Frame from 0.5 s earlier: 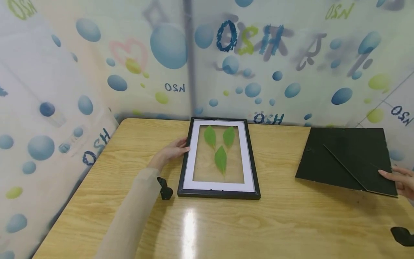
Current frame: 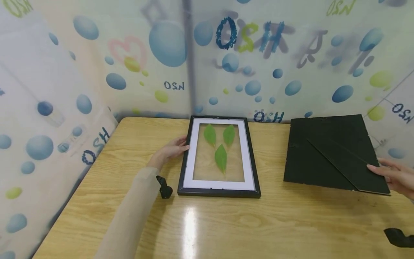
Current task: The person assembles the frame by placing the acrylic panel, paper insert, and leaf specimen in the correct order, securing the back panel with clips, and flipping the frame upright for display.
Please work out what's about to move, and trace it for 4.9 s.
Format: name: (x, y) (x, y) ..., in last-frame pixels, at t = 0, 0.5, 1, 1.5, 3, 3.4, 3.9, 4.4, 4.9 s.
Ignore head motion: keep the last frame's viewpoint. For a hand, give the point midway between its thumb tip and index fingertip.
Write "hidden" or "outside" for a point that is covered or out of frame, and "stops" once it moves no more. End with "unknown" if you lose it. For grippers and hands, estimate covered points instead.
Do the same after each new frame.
black back panel with stand: hidden (292, 149) (244, 150) (223, 151) stops

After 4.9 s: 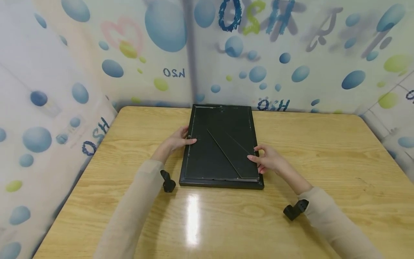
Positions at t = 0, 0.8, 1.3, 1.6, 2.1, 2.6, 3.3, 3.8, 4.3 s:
right hand: (247, 153) (248, 152) (246, 151) (243, 150) (253, 151) (249, 162) (252, 154) stops

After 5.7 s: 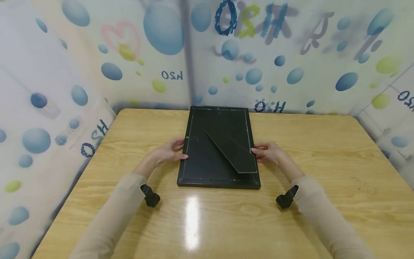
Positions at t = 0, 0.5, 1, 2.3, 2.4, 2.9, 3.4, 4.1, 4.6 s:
right hand: (250, 147) (250, 148) (249, 148) (247, 135) (245, 130) (232, 118) (226, 117) stops

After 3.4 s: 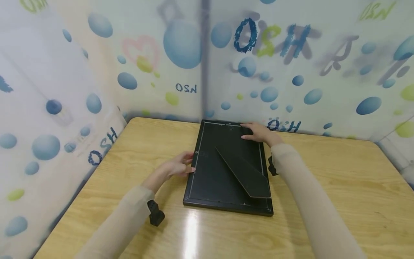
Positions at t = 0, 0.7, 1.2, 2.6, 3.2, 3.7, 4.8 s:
right hand: (238, 131) (239, 131) (238, 132) (221, 129) (231, 123) (261, 149) unknown

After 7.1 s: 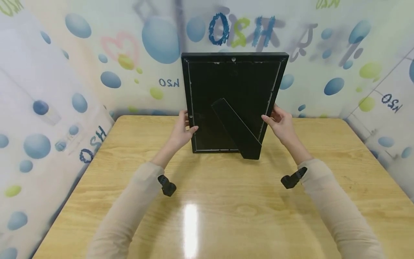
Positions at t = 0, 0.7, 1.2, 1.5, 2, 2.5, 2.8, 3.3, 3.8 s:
black back panel with stand: (230, 108) (234, 102) (235, 103) (235, 103) (235, 104) (236, 109) (236, 113) stops
left hand: (190, 117) (196, 112) (196, 113) (196, 112) (197, 113) (197, 117) stops
right hand: (261, 108) (264, 105) (256, 129) (251, 136) (251, 138) (251, 145) (252, 151) stops

